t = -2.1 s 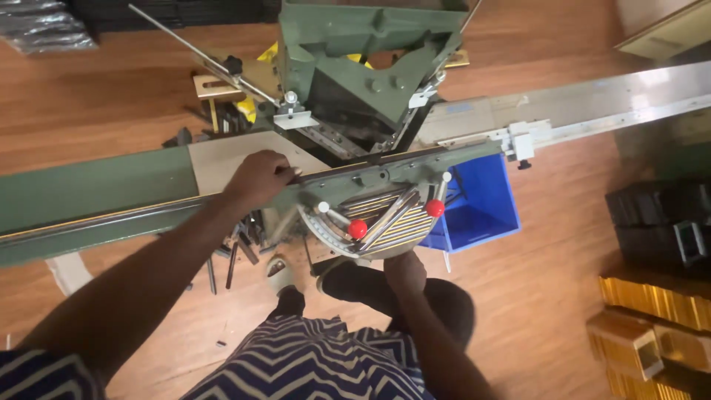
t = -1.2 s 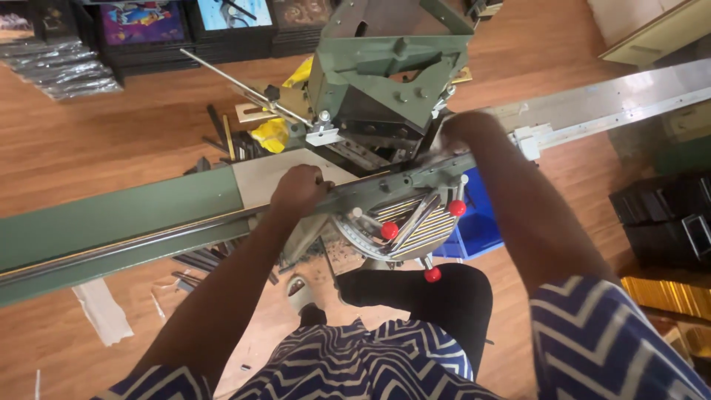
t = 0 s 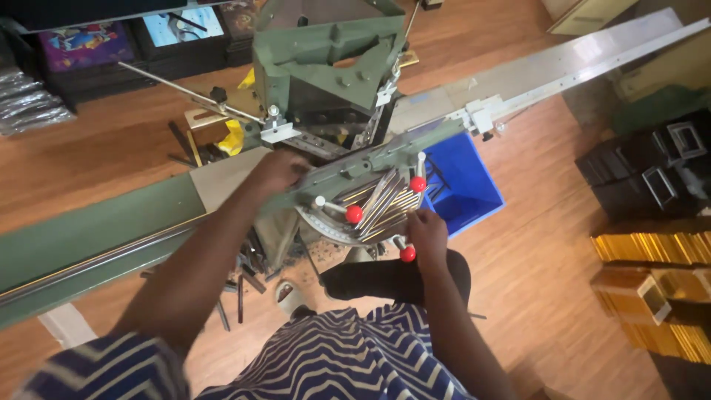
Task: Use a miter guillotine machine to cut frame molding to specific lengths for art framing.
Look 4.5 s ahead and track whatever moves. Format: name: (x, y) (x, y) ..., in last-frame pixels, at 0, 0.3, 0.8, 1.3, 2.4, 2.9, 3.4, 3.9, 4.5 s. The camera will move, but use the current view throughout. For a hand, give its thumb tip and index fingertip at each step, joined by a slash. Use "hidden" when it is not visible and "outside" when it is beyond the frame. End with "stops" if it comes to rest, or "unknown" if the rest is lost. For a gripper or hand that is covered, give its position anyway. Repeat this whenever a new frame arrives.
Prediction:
long black and gold molding strip: (194, 223) (193, 223) (204, 220) (206, 213) (200, 213) (208, 213) (196, 219) (184, 224) (180, 224)
short molding piece: hidden hidden hidden hidden hidden (385, 136) (385, 136) (383, 141) (413, 221)
feed lever with red knob: (408, 254) (408, 254) (406, 247) (430, 204) (435, 189) (395, 250) (401, 254) stops
green guillotine blade head: (333, 76) (333, 76) (336, 79) (335, 108) (335, 123) (336, 91) (334, 73) stops
left hand: (300, 177)/(307, 169) (272, 188)/(274, 183) (286, 183)/(288, 181) (283, 180)/(285, 183) (282, 181)/(285, 181) (296, 174)/(287, 177) (300, 174)/(288, 177) (302, 175)/(286, 177) (302, 174)/(292, 175)
right hand: (408, 210)/(407, 221) (419, 233)/(423, 236) (398, 232)/(404, 227) (411, 200)/(418, 200) (414, 191)/(420, 186) (385, 241)/(393, 230) (400, 119)/(397, 114) (398, 142)/(395, 136) (420, 226)/(419, 220)

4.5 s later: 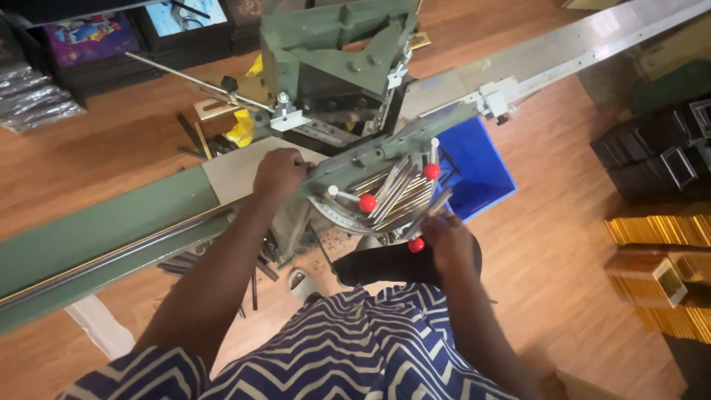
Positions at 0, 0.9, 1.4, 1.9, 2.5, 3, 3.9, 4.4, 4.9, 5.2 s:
long black and gold molding strip: (189, 222) (208, 223) (226, 214) (231, 207) (227, 215) (222, 213) (218, 215) (221, 213) (205, 218) (204, 219)
feed lever with red knob: (416, 244) (416, 244) (414, 242) (444, 203) (443, 207) (446, 190) (450, 183) (414, 240) (414, 249) (414, 249)
green guillotine blade head: (344, 58) (344, 58) (343, 66) (352, 90) (346, 98) (346, 110) (345, 115) (342, 77) (344, 65) (344, 65)
left hand: (311, 168)/(301, 168) (297, 182)/(297, 178) (307, 174)/(310, 169) (302, 173)/(305, 175) (302, 174)/(305, 176) (302, 171)/(304, 175) (304, 176)/(302, 177) (308, 170)/(306, 169) stops
right hand: (434, 219)/(433, 213) (433, 229)/(431, 233) (401, 231)/(409, 230) (423, 198)/(427, 197) (423, 199)/(431, 201) (425, 188)/(433, 188) (425, 188)/(434, 183) (403, 228)/(407, 224) (418, 108)/(411, 103) (404, 132)/(395, 127)

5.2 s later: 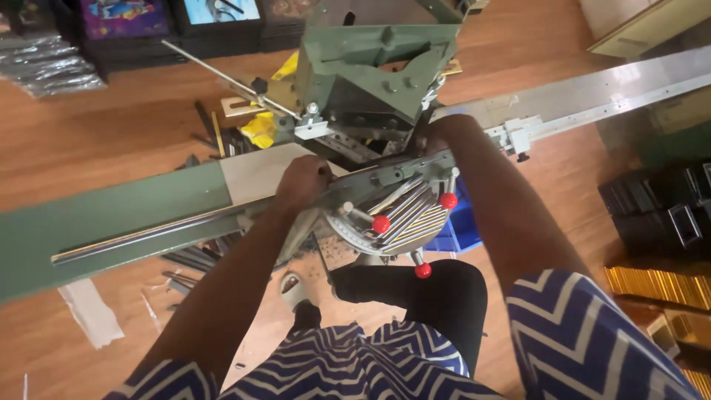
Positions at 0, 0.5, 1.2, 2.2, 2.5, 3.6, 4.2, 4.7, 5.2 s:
long black and gold molding strip: (220, 213) (225, 216) (233, 212) (333, 181) (326, 189) (328, 189) (293, 193) (291, 196) (286, 198)
short molding piece: (420, 156) (456, 137) (420, 228) hidden hidden hidden hidden hidden hidden
short molding piece: hidden hidden hidden hidden hidden hidden (423, 155) (426, 155) (502, 115)
feed lever with red knob: (422, 270) (422, 270) (422, 270) (436, 256) (460, 227) (466, 214) (429, 262) (430, 270) (430, 270)
green guillotine blade head: (387, 78) (387, 78) (387, 78) (383, 82) (381, 114) (380, 129) (386, 83) stops
left hand: (330, 177)/(326, 177) (330, 176)/(330, 177) (333, 178)/(335, 173) (320, 183)/(322, 180) (318, 188)/(321, 189) (317, 189)/(321, 188) (325, 185)/(321, 182) (334, 184)/(322, 183) (338, 183)/(324, 181)
right hand: (430, 153)/(421, 146) (465, 131)/(464, 124) (417, 225)/(411, 234) (420, 242)/(430, 246) (438, 222)/(446, 223) (441, 211)/(451, 209) (418, 254)/(423, 242) (432, 150)/(422, 147) (500, 127)/(503, 134)

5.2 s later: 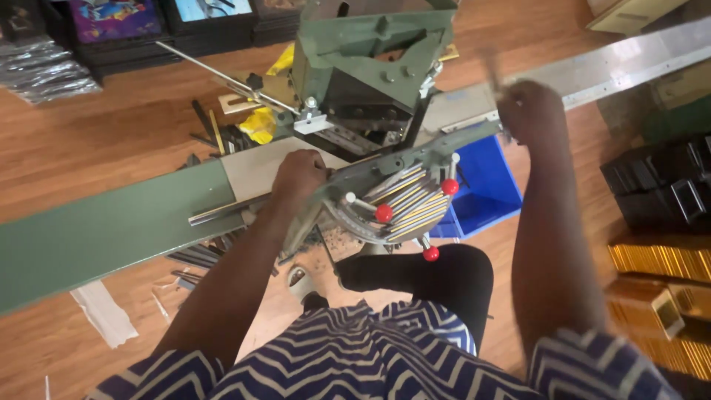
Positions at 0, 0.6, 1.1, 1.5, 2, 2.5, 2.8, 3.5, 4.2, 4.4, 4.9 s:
long black and gold molding strip: (283, 191) (343, 168) (337, 176) (354, 167) (353, 175) (350, 175) (354, 175) (331, 179) (329, 179) (329, 184) (330, 177)
short molding piece: (497, 94) (418, 226) hidden hidden hidden hidden hidden hidden hidden hidden hidden
short molding piece: hidden hidden hidden hidden hidden hidden hidden (423, 146) (418, 149) (420, 153) (458, 225)
feed lever with red knob: (431, 253) (431, 253) (431, 253) (431, 253) (463, 216) (459, 222) (470, 200) (443, 248) (440, 255) stops
green guillotine blade head: (378, 69) (378, 69) (378, 69) (380, 73) (374, 107) (369, 110) (384, 110) (374, 87) (381, 84) stops
left hand: (334, 173)/(320, 172) (343, 171)/(349, 162) (315, 182)/(316, 179) (323, 179)/(328, 173) (313, 185)/(312, 186) (316, 184)/(313, 185) (319, 184)/(314, 185) (322, 183)/(318, 181) (326, 172)/(316, 175) stops
right hand: (496, 107)/(498, 115) (424, 211)/(420, 224) (441, 239)/(441, 242) (411, 242)/(425, 235) (442, 211)/(450, 211) (440, 214)/(450, 215) (444, 200)/(453, 199) (430, 235)/(437, 235) (433, 147)/(421, 139) (439, 136)/(433, 128) (466, 221)/(463, 231)

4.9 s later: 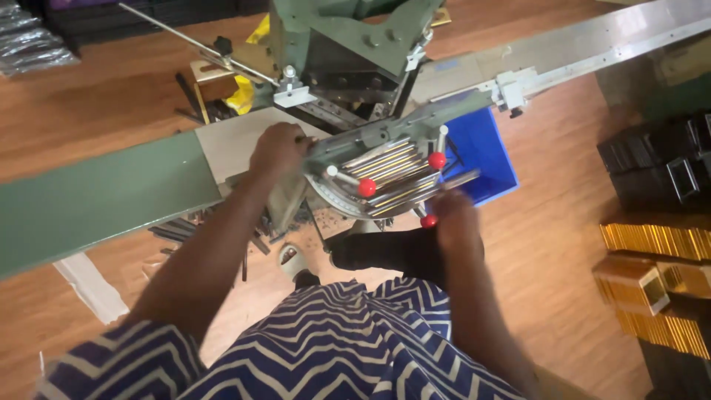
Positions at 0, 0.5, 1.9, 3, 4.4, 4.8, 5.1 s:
long black and gold molding strip: (313, 143) (324, 144) (481, 87) (462, 97) (468, 94) (459, 94) (472, 36)
short molding piece: (444, 188) (403, 207) hidden hidden hidden hidden hidden
feed lever with red knob: (429, 221) hidden (448, 212) (456, 194) (464, 176) (440, 214) (438, 221)
green guillotine blade head: (361, 33) (361, 33) (398, 20) (372, 36) (380, 41) (380, 38) (367, 40)
left hand: (309, 141)/(300, 142) (321, 147)/(329, 139) (479, 76)/(476, 77) (445, 99)/(444, 97) (454, 103)/(453, 99) (473, 73)/(469, 71) (485, 19)/(478, 19)
right hand: (453, 185)/(450, 195) (413, 198)/(408, 205) (429, 200)/(441, 189) (433, 180)/(440, 180) (440, 173)/(448, 172) (428, 201)/(432, 193) (424, 211)/(430, 204)

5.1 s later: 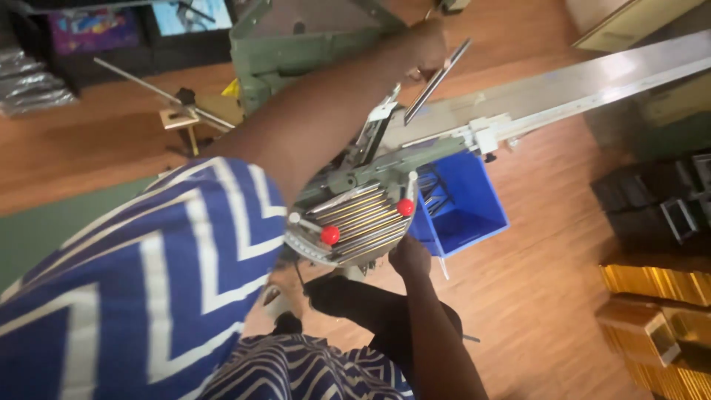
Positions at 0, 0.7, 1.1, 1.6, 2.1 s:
long black and gold molding strip: (438, 80) (424, 259) (376, 269) hidden hidden
bunch of short molding pieces: (362, 220) (362, 220) (376, 218) (381, 226) (394, 245)
left hand: (449, 65)/(444, 65) (420, 236)/(420, 233) (365, 240)/(364, 198) (367, 235)/(370, 201) (378, 274)/(383, 220)
right hand: (395, 245)/(402, 238) (432, 237)/(409, 235) (392, 246)/(386, 247) (393, 240)/(375, 243) (398, 250)/(381, 240)

